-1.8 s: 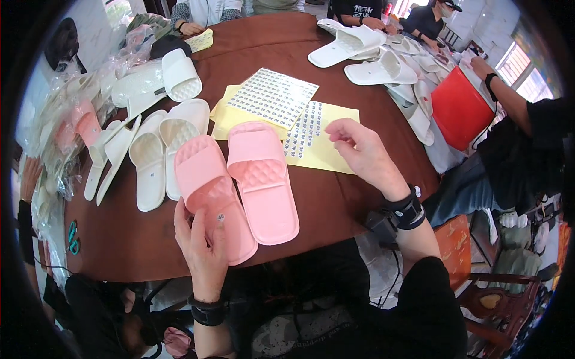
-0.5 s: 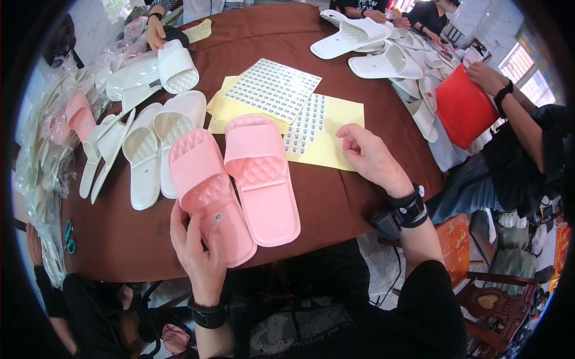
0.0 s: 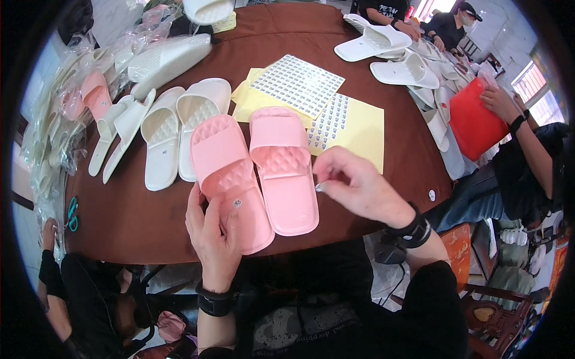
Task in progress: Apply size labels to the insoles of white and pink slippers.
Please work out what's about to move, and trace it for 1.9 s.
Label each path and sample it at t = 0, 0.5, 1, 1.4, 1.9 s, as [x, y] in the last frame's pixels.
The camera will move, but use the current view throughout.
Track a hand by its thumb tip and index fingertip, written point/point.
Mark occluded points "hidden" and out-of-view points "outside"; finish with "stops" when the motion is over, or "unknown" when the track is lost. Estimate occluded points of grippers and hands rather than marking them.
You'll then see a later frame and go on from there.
small round size label: [319, 188] [293, 193] stops
right hand: [323, 185]/[321, 172] [297, 191]/[298, 181] [297, 190]/[295, 178] [296, 185]/[296, 176] [296, 180]/[294, 169]

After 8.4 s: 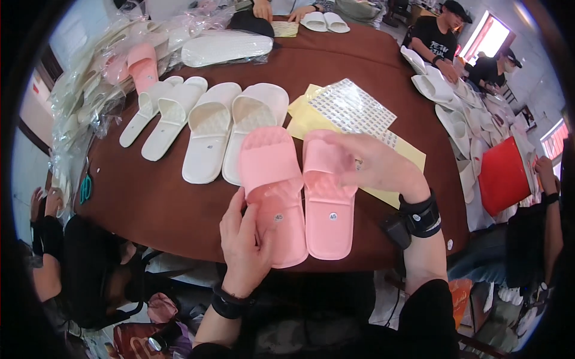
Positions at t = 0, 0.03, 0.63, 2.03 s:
pair of pink slippers: [302, 195] [302, 195] [303, 195] [437, 86]
left hand: [268, 227]/[255, 203] [268, 227]/[255, 202] [262, 225]/[257, 207] [252, 224]/[250, 206]
right hand: [339, 178]/[327, 139] [335, 180]/[324, 140] [326, 182]/[297, 170] [453, 86]/[444, 66]

